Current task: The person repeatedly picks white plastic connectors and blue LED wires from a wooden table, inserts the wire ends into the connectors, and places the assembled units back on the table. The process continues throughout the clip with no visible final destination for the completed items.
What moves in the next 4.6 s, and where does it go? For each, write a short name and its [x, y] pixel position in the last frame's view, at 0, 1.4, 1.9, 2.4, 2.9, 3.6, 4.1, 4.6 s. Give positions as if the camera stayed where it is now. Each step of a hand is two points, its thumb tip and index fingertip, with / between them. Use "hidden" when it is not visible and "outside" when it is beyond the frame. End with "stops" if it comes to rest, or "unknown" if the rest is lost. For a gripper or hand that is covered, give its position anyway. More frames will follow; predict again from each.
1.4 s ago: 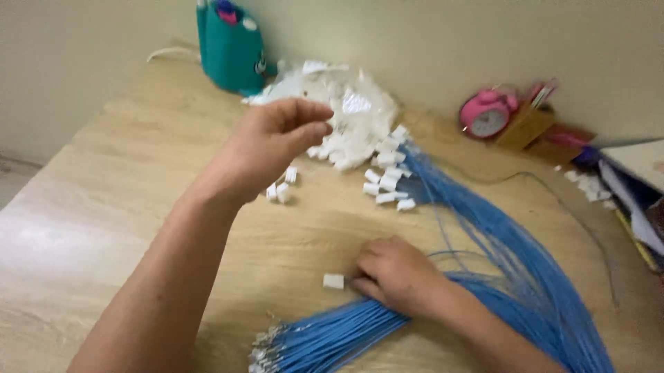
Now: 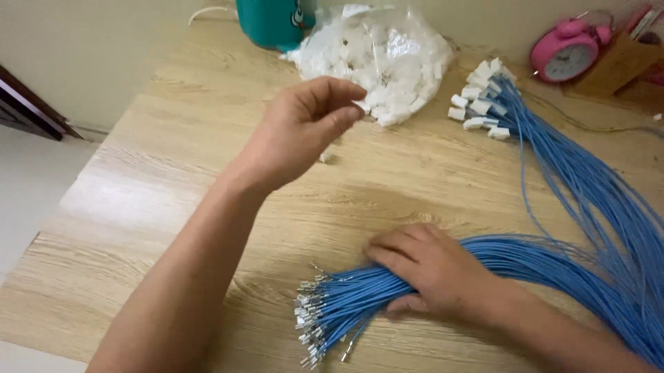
large bundle of blue wires: [415, 275] [463, 206] stops
small bunch of blue wires: hidden [432, 173] [434, 173] [445, 148] [448, 137] [435, 155] [438, 150] [462, 135]
left hand: [358, 113]/[366, 99] [403, 131]/[409, 145] [402, 176]/[408, 131] [404, 154]/[402, 126] [401, 147]/[396, 143] [411, 138]/[407, 137] [410, 136]/[408, 135] [424, 140]/[422, 121]
right hand: [382, 314]/[367, 249] [433, 177]/[435, 178] [416, 202]/[421, 189] [429, 161]/[443, 177] [437, 147]/[444, 164] [426, 165]/[429, 129] [425, 154]/[436, 134] [446, 142]/[437, 152]

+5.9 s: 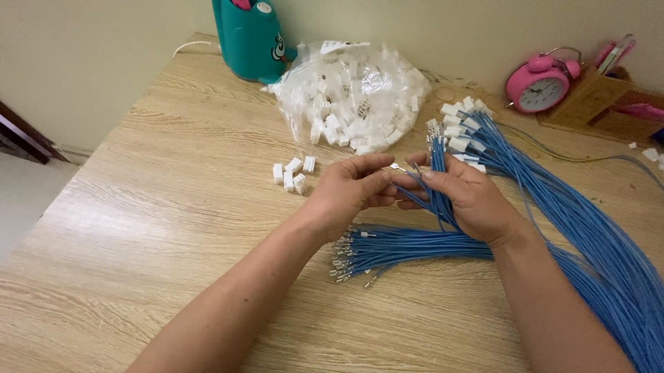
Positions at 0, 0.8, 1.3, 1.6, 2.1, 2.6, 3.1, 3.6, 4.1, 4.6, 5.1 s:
small bunch of blue wires: [438, 171] [425, 170] [431, 164] [426, 167] [433, 161] [424, 167] [422, 165] [424, 167] [440, 164] [426, 175] [425, 159]
left hand: [389, 175]/[392, 159] [391, 177]/[399, 164] [401, 181]/[407, 156] [397, 180]/[401, 158] [431, 197]/[408, 173] [409, 192]/[401, 184] [408, 190]/[403, 189] [407, 189]/[402, 186] [412, 195]/[408, 194] [415, 210]/[409, 205] [374, 263]/[371, 257]
right hand: [424, 173]/[411, 161] [409, 183]/[401, 184] [432, 173]/[416, 179] [410, 182]/[401, 185] [413, 173]/[411, 170] [415, 193]/[413, 160] [414, 183]/[408, 173] [413, 182]/[415, 176] [412, 175]/[419, 171] [410, 193]/[409, 187] [413, 173]/[424, 186]

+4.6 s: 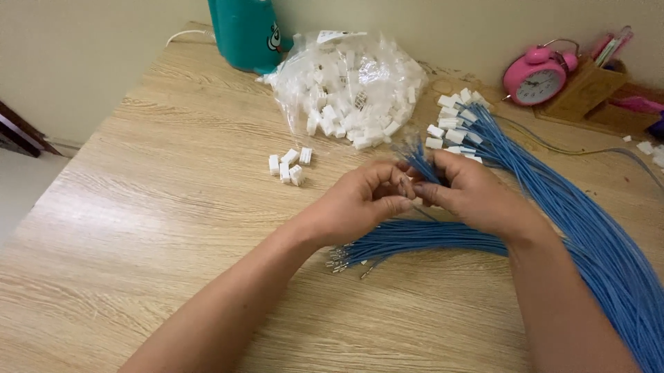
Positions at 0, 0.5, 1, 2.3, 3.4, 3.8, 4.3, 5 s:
small bunch of blue wires: [422, 166] [422, 150] [419, 157] [433, 151] [431, 154] [427, 153] [433, 158] [431, 163]
left hand: [411, 201]/[405, 196] [370, 254]/[367, 248] [321, 155]/[295, 145] [379, 137]/[383, 136] [375, 144]/[382, 152] [374, 141]/[380, 145] [377, 142]/[384, 145] [385, 141]/[383, 149]
right hand: [407, 184]/[405, 178] [409, 165]/[420, 178] [407, 167]/[420, 183] [414, 162]/[423, 178] [414, 161]/[418, 175] [413, 160]/[420, 177] [410, 164]/[417, 169] [412, 167]/[415, 171]

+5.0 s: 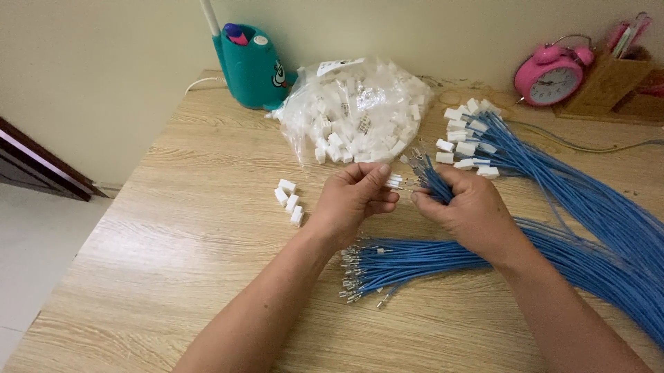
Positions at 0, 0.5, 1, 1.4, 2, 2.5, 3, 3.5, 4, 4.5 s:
small bunch of blue wires: [435, 184] [429, 183] [425, 176] [429, 176] [429, 179] [441, 169] [428, 170] [441, 172] [440, 171] [446, 163]
white plastic connector: [393, 181] [400, 186] [402, 182] [381, 197] hidden hidden hidden [379, 199] [379, 199] hidden
left hand: [387, 166]/[387, 173] [394, 170]/[393, 179] [396, 168]/[395, 175] [385, 170]/[386, 163] [413, 191]/[411, 187] [415, 188]/[412, 184] [407, 182]/[409, 181] [338, 187]/[349, 172] [295, 211]/[293, 205] [379, 160]/[383, 154]
right hand: [416, 190]/[420, 194] [413, 189]/[423, 200] [413, 186]/[420, 199] [410, 189]/[416, 189] [414, 193]/[416, 190] [432, 174]/[427, 191] [420, 180]/[425, 197] [428, 186]/[438, 202] [431, 185]/[440, 200] [432, 177]/[445, 193]

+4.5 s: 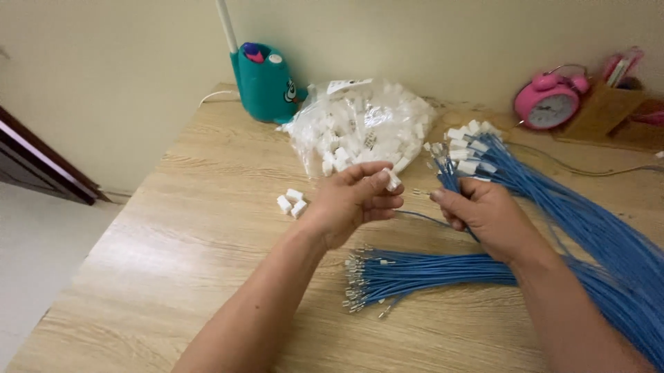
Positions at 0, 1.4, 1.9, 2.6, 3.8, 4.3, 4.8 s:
small bunch of blue wires: [448, 179] [449, 193] [439, 192] [430, 188] [433, 201] [447, 190] [451, 183]
white plastic connector: [391, 179] [404, 191] [413, 198] [403, 205] [388, 210] stops
left hand: [386, 174]/[389, 168] [397, 182]/[395, 190] [404, 190]/[397, 193] [405, 195]/[393, 192] [420, 201]/[417, 199] [412, 194]/[415, 195] [296, 211]/[298, 182]
right hand: [435, 192]/[447, 207] [430, 202]/[436, 204] [421, 199]/[428, 209] [421, 201]/[422, 215] [419, 222]/[424, 223] [432, 207]/[436, 212] [441, 199]/[437, 201]

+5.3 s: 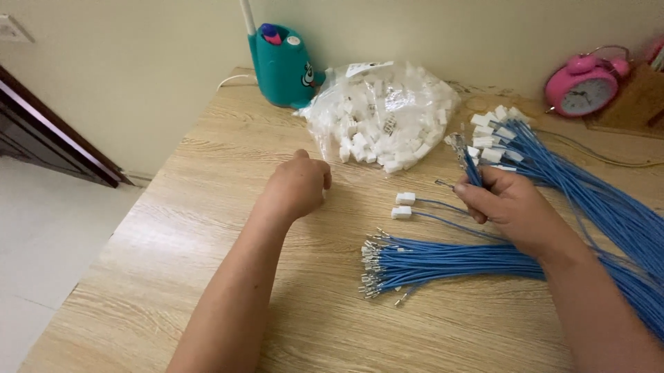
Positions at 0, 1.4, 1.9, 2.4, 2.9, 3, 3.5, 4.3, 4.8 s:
small bunch of blue wires: [472, 172] [476, 177] [479, 180] [472, 180] [463, 172] [465, 170] [453, 182] [473, 167] [472, 169]
white plastic connector: hidden [424, 186] [427, 187] [431, 186] [421, 179] [413, 178] [409, 185] [405, 196] [405, 196]
left hand: [313, 195]/[325, 190] [434, 200]/[432, 177] [432, 193]/[434, 172] [433, 195]/[430, 177] [426, 189]/[426, 174] [417, 186]/[418, 173] [431, 173]/[427, 166] [314, 185]/[306, 155] [322, 176]/[319, 169]
right hand: [459, 189]/[456, 193] [451, 185]/[452, 193] [454, 189]/[460, 196] [448, 187]/[455, 196] [444, 185]/[447, 193] [445, 179]/[453, 193] [439, 195]/[444, 206] [458, 181]/[455, 181] [458, 184]/[456, 186]

